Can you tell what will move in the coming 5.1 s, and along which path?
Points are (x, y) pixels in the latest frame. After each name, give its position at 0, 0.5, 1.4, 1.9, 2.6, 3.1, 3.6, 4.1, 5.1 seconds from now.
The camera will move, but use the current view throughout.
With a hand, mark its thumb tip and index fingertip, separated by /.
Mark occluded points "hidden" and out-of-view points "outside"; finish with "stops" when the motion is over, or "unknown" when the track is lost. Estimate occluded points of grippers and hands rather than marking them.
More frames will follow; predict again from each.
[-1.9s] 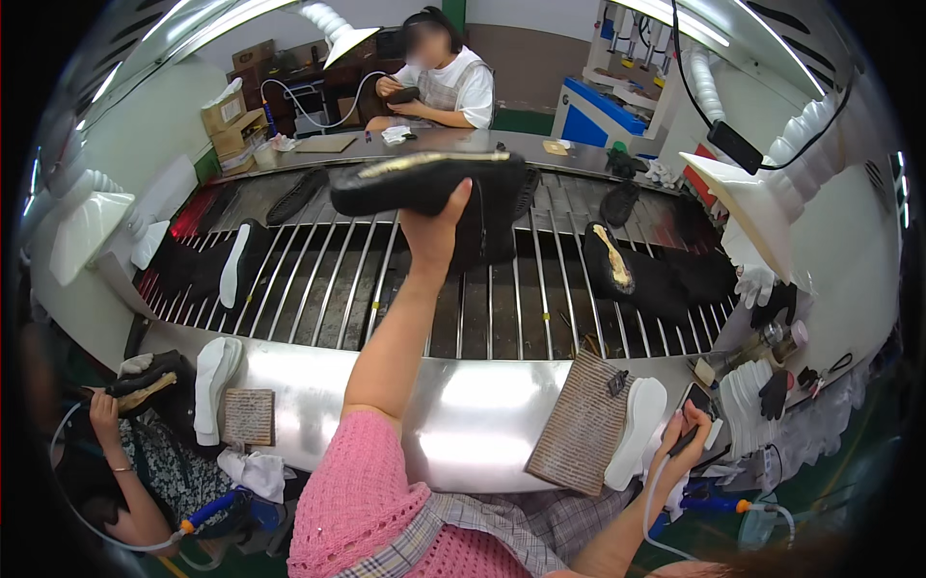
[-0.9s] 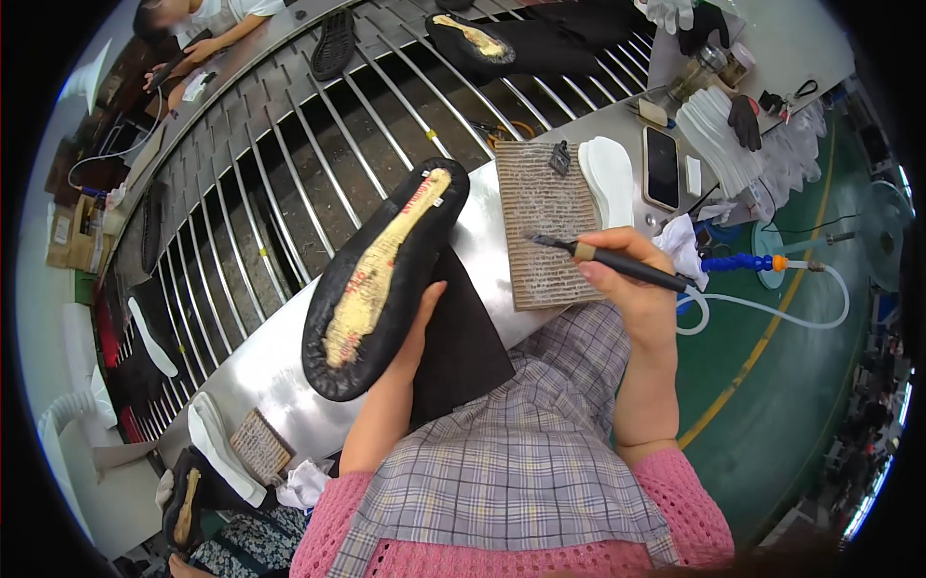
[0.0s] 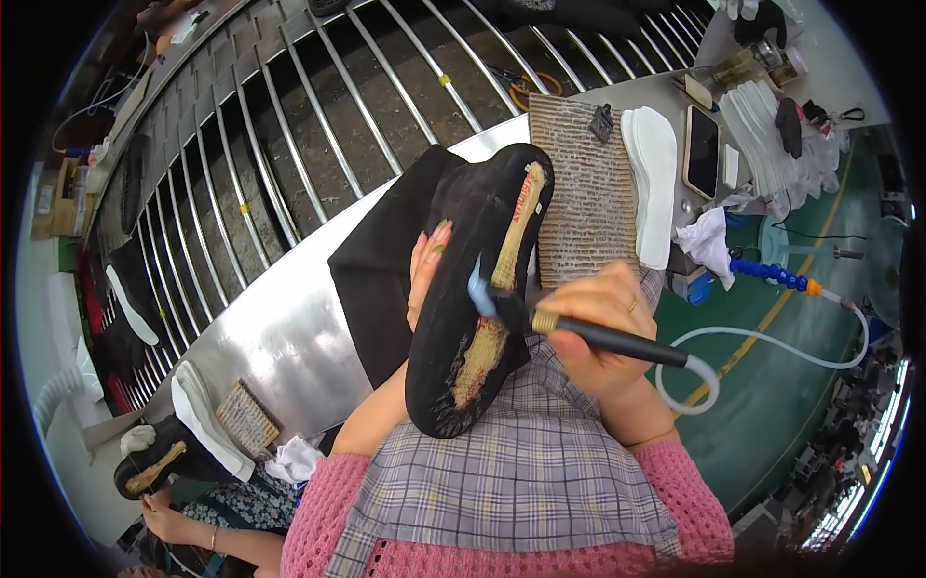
black suede boot: (451, 289) (468, 284) (490, 258) (493, 253) (495, 255) (496, 251) (499, 253) (502, 253) (509, 255)
black glue brush with hose: (586, 332) (608, 268) (631, 170) (634, 199) (632, 227) (635, 197) (635, 244) (639, 282) (655, 328)
left hand: (486, 284)/(437, 250) (493, 287)/(448, 246) (496, 291)/(482, 268) (504, 294)/(484, 265) (508, 300)/(484, 267) (496, 284)/(490, 267) (496, 285)/(491, 265) unknown
right hand: (529, 337)/(550, 307) (563, 270)/(575, 254) (602, 172)/(596, 179) (589, 208)/(600, 200) (589, 235)/(599, 219) (589, 212)/(597, 211) (588, 263)/(604, 240) (587, 296)/(604, 270) (609, 331)/(625, 308)

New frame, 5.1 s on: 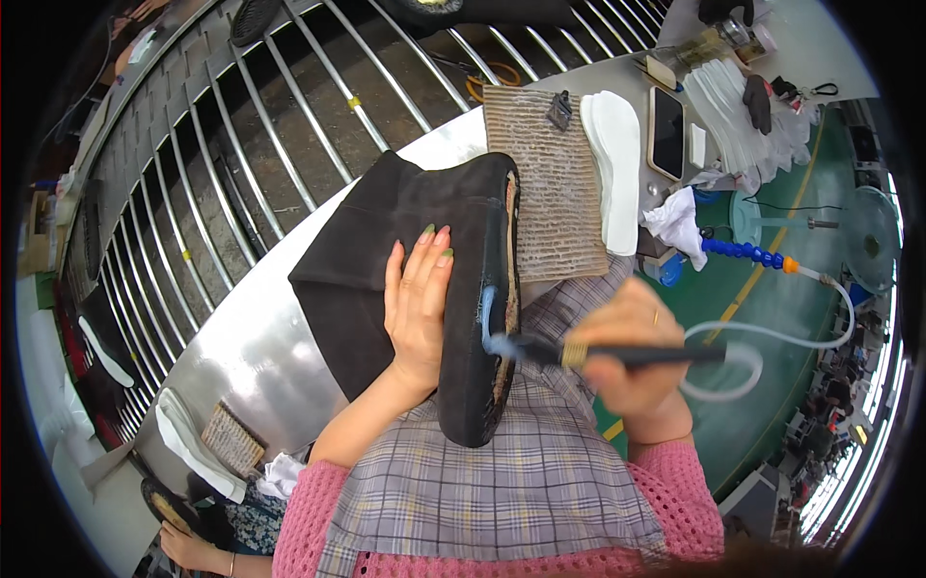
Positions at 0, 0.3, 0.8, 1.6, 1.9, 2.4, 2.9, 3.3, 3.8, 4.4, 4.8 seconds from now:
black suede boot: (451, 275) (466, 272) (468, 272) (474, 247) (484, 239) (505, 242) (500, 234) (500, 224) (470, 181) (456, 104) (454, 80)
black glue brush with hose: (611, 354) (623, 282) (625, 370) (643, 338) (648, 398) (699, 289) (733, 279) (736, 327) (761, 175) (725, 70) (694, 46)
left hand: (454, 278)/(443, 253) (462, 277)/(462, 254) (468, 274)/(468, 244) (497, 252)/(466, 192) (489, 240)/(475, 181) (494, 241)/(491, 179) (507, 222)/(494, 156) (534, 216)/(503, 136) (513, 187)/(498, 131) (522, 138)/(511, 92) (513, 131)/(512, 80)
right hand: (559, 359)/(576, 334) (572, 287)/(585, 272) (574, 387)/(588, 352) (615, 353)/(602, 322) (585, 401)/(621, 356) (639, 304)/(655, 280) (654, 323)/(671, 261) (651, 357)/(673, 283) (658, 178)/(685, 128) (644, 62)/(639, 26) (624, 41)/(622, 12)

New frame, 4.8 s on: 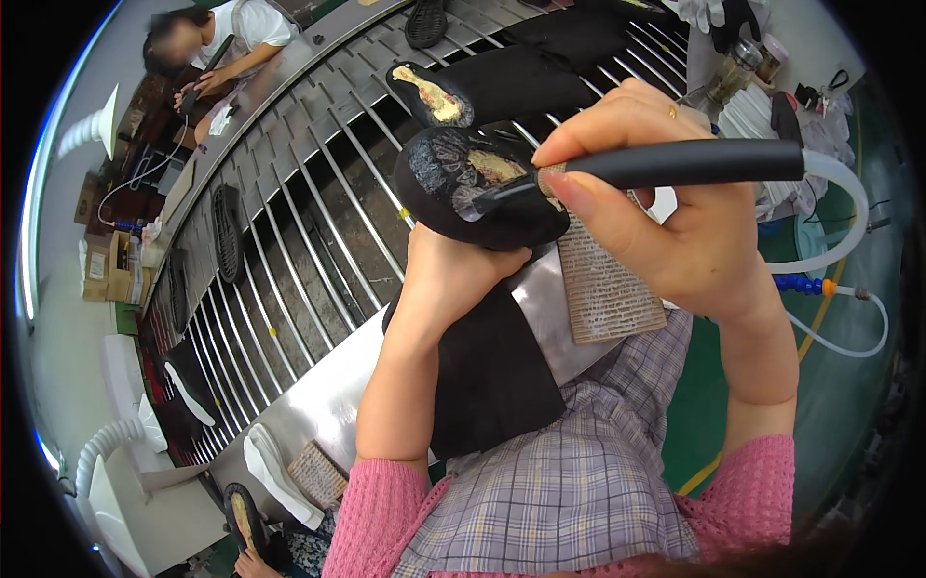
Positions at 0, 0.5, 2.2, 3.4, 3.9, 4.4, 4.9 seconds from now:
black suede boot: (470, 202) (484, 199) (566, 301) (570, 299) (587, 284) (587, 281) (578, 276)
black glue brush with hose: (637, 166) (633, 155) (742, 188) (715, 271) (748, 228) (740, 256) (734, 272)
left hand: (528, 241)/(521, 193) (536, 242)/(506, 193) (579, 338)/(560, 275) (563, 275)/(572, 245) (599, 286)/(579, 251) (595, 260)/(585, 229) (566, 227)/(570, 217)
right hand: (565, 188)/(557, 159) (612, 168)/(601, 154) (713, 196)/(706, 187) (664, 286)/(691, 244) (698, 242)/(716, 208) (696, 284)/(713, 237) (687, 318)/(698, 266)

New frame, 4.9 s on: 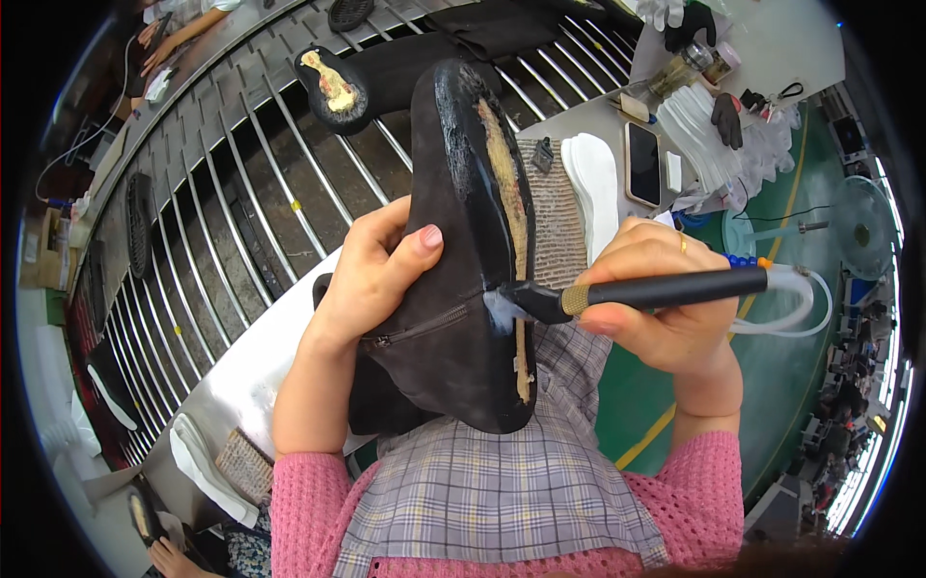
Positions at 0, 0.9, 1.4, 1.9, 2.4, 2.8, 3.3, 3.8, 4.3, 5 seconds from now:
black suede boot: (456, 282) (458, 289) (469, 293) (451, 280) (468, 276) (456, 275) (453, 275) (445, 277) (428, 272) (403, 301)
black glue brush with hose: (637, 292) (616, 281) (622, 276) (616, 340) (626, 277) (628, 268) (629, 270) (622, 258) (610, 241) (554, 180)
left hand: (439, 228)/(454, 215) (427, 200)/(459, 217) (453, 209)/(470, 226) (413, 211)/(447, 227) (446, 222)/(459, 233) (423, 208)/(451, 224) (415, 197)/(455, 207) (407, 191)/(447, 196) (388, 188)/(440, 190) (373, 185)/(431, 184)
right hand: (569, 344)/(591, 281) (588, 283)/(584, 271) (619, 279)/(605, 267) (570, 342)/(583, 317) (583, 296)/(593, 279) (581, 293)/(593, 277) (582, 313)/(594, 293) (580, 303)/(591, 282) (582, 284)/(579, 269) (560, 232)/(555, 226)

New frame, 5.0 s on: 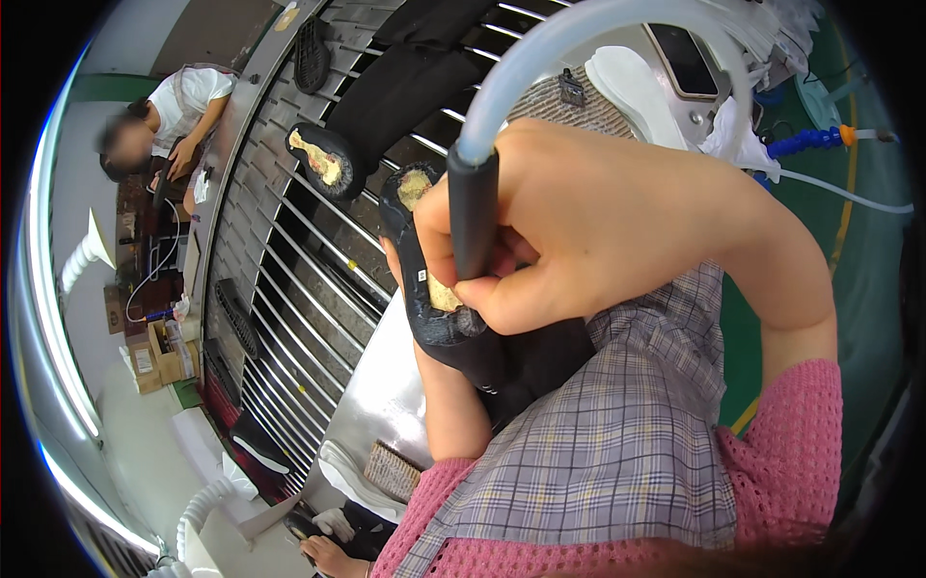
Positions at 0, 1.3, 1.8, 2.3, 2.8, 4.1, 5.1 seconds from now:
black suede boot: (449, 332) (459, 313) (487, 255) (493, 242) (507, 229) (530, 222) (507, 221)
black glue brush with hose: (472, 224) (392, 207) (514, 111) (541, 64) (614, 339) (496, 44) outside
left hand: (380, 244)/(439, 211) (376, 257)/(444, 210) (399, 260)/(466, 187) (411, 253)/(477, 179) (423, 216)/(481, 176) (457, 217)/(522, 184) (412, 199)/(467, 152)
right hand: (490, 290)/(499, 271) (432, 208)/(431, 193) (482, 178)/(472, 161) (476, 104)/(480, 85) (568, 334)/(557, 321) (469, 80)/(473, 79) outside/(656, 8)

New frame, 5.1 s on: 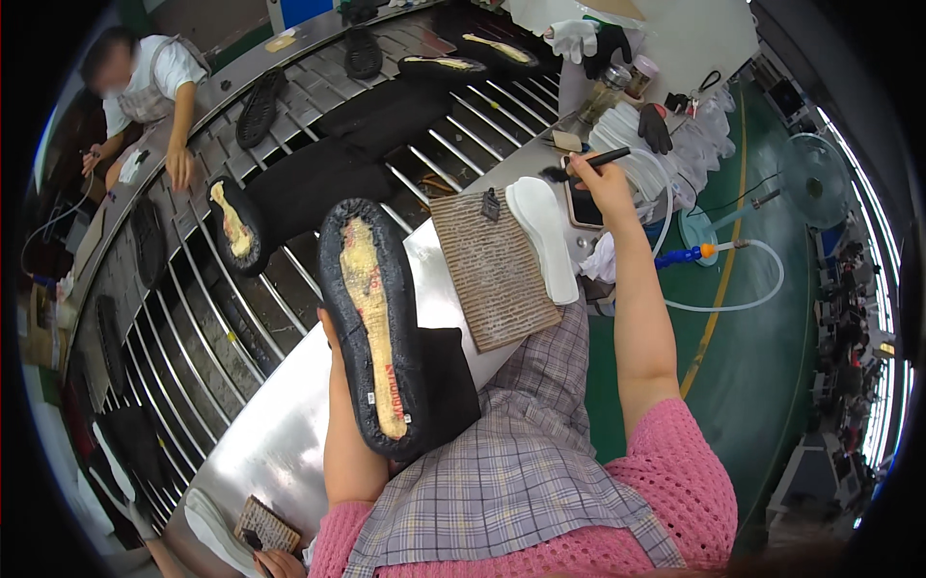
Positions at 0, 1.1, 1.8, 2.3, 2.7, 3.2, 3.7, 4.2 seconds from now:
black suede boot: (383, 332) (414, 320) (416, 302) (416, 316) (415, 314) (414, 315) (147, 328) (71, 382)
black glue brush with hose: (590, 162) (644, 279) (752, 295) (454, 198) (450, 168) (512, 425) (684, 240) (634, 226)
white insole: (546, 237) (559, 362) (608, 460) (424, 308) (442, 284) (435, 278) (227, 339) hidden
left hand: (308, 294)/(362, 262) (341, 304)/(403, 271) (345, 274)/(408, 243) (356, 284)/(412, 261) (359, 292)/(414, 268) (352, 279)/(411, 254) (75, 450)/(53, 373) (59, 329)/(41, 348)
right hand: (569, 154)/(564, 166) (686, 264)/(616, 263) (767, 331)/(677, 329) (448, 187)/(440, 217) (427, 160)/(431, 184) (475, 424)/(476, 397) (685, 229)/(657, 216) (633, 216)/(613, 217)

